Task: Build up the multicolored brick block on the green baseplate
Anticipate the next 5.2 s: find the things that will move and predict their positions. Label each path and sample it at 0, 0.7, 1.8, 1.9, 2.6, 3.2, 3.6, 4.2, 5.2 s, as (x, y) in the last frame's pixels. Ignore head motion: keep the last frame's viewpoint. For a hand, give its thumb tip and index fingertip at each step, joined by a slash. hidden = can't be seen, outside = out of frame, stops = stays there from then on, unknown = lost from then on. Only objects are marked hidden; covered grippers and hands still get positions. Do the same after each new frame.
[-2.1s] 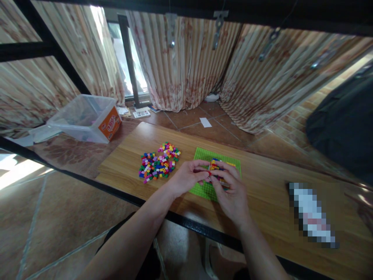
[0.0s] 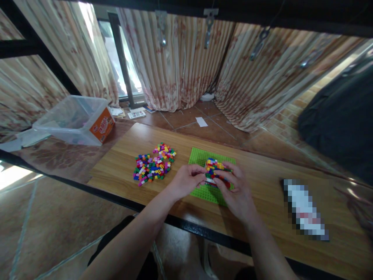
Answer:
left hand: (205, 177)/(209, 176) (207, 181)/(214, 179) (207, 181)/(216, 179) (207, 181)/(215, 179) (207, 182)/(218, 179) (203, 175)/(209, 173) (206, 174)/(211, 170) (211, 179)/(209, 170) (207, 180)/(213, 174)
right hand: (216, 178)/(214, 174) (218, 177)/(214, 175) (220, 174)/(218, 174) (222, 173)/(220, 173) (219, 172)/(217, 173) (226, 170)/(221, 170) (213, 177)/(209, 170) (209, 179)/(203, 174) (216, 173)/(215, 169)

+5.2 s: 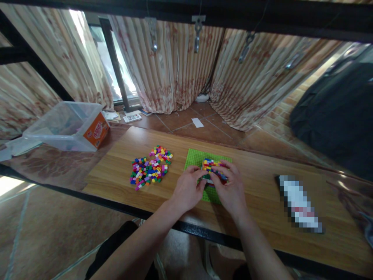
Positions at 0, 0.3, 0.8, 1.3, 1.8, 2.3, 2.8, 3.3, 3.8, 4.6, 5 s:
small yellow brick: hidden hidden hidden hidden hidden hidden hidden (192, 168) (205, 171) (218, 173) (211, 176)
small magenta brick: hidden hidden hidden hidden hidden hidden hidden (195, 172) (206, 179) (202, 185) hidden
left hand: (204, 180)/(210, 174) (204, 181)/(210, 174) (204, 182)/(211, 175) (203, 183)/(210, 175) (174, 169)/(178, 168) (165, 168)/(165, 168) (164, 168)/(166, 166) (194, 170)/(194, 166) (203, 172)/(206, 170) (201, 180)/(207, 178) (202, 186)/(211, 178)
right hand: (212, 173)/(211, 169) (213, 170)/(212, 167) (211, 169)/(210, 167) (226, 165)/(222, 162) (230, 164)/(227, 161) (222, 165)/(224, 161) (224, 166)/(226, 162) (207, 173)/(204, 165) (208, 174)/(202, 173) (221, 175)/(215, 174) (214, 175)/(210, 175)

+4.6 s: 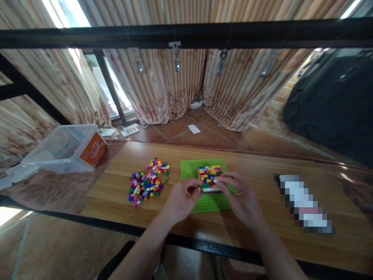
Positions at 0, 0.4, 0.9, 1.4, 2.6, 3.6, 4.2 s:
small magenta brick: (200, 194) hidden hidden hidden (202, 187) (218, 173) (205, 182)
left hand: (199, 190)/(206, 186) (202, 196)/(210, 186) (203, 197)/(212, 187) (204, 198)/(213, 187) (200, 187)/(203, 178) (194, 180)/(198, 179) (199, 186)/(205, 187)
right hand: (218, 183)/(213, 182) (211, 183)/(208, 183) (211, 183)/(208, 183) (213, 181)/(211, 181) (215, 181)/(212, 177) (219, 178)/(216, 174) (206, 185)/(208, 187)

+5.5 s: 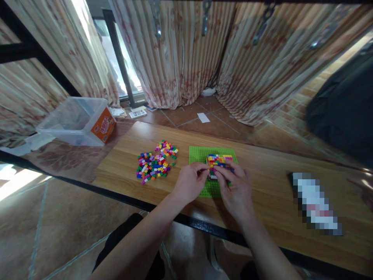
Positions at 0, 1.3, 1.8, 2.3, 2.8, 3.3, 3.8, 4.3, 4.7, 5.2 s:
left hand: (207, 171)/(213, 172) (210, 169)/(213, 171) (209, 170)/(213, 170) (174, 165)/(178, 161) (186, 166)/(192, 167) (209, 172)/(214, 171) (211, 172)/(214, 173) (210, 172)/(214, 172) (211, 174)/(214, 172) (180, 156)/(181, 151)
right hand: (217, 173)/(213, 168) (218, 172)/(213, 165) (214, 175)/(211, 168) (218, 172)/(218, 162) (222, 170)/(219, 164) (221, 170)/(217, 166) (221, 174)/(215, 169) (220, 176)/(213, 171) stops

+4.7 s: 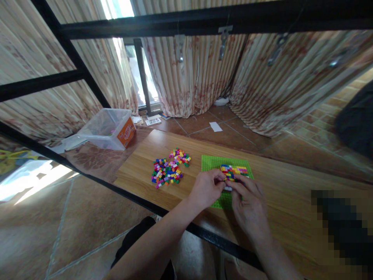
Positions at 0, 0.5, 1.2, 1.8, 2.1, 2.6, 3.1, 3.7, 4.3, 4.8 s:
small white brick: hidden hidden hidden (229, 178) (229, 179) (229, 179) (212, 172) (223, 180) stops
left hand: (224, 184)/(227, 183) (193, 164)/(194, 159) (190, 167)/(196, 162) (231, 178)/(231, 180) (234, 181)/(233, 184) (230, 182)/(233, 185) (213, 174)/(213, 178) (224, 182)/(226, 187) stops
right hand: (234, 188)/(226, 183) (233, 188)/(226, 183) (233, 188)/(226, 182) (229, 184)/(226, 175) (232, 184)/(227, 179) (232, 183)/(227, 181) (236, 185)/(230, 181) (229, 185)/(226, 183) stops

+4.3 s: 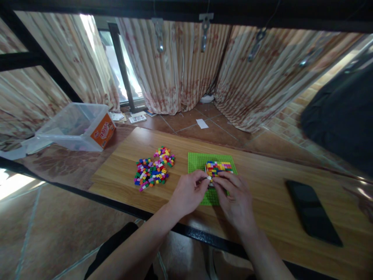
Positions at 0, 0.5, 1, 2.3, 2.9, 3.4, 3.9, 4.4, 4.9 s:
small white brick: (209, 178) (209, 178) (210, 177) (225, 179) (218, 180) hidden hidden hidden hidden
small green brick: hidden hidden hidden (204, 168) (205, 174) (205, 175) (206, 176) (207, 176) (220, 178)
left hand: (210, 181)/(212, 184) (210, 181)/(212, 185) (209, 179)/(213, 182) (203, 172)/(204, 168) (205, 177)/(209, 175) (204, 178)/(210, 175) (206, 179)/(210, 177) (208, 176)/(210, 174) (218, 180)/(220, 179)
right hand: (215, 184)/(212, 180) (216, 187)/(211, 181) (218, 187)/(211, 180) (229, 181)/(226, 180) (220, 181)/(216, 180) (221, 184)/(216, 181) (220, 185)/(214, 182) (228, 180)/(224, 171) (223, 183)/(217, 179)

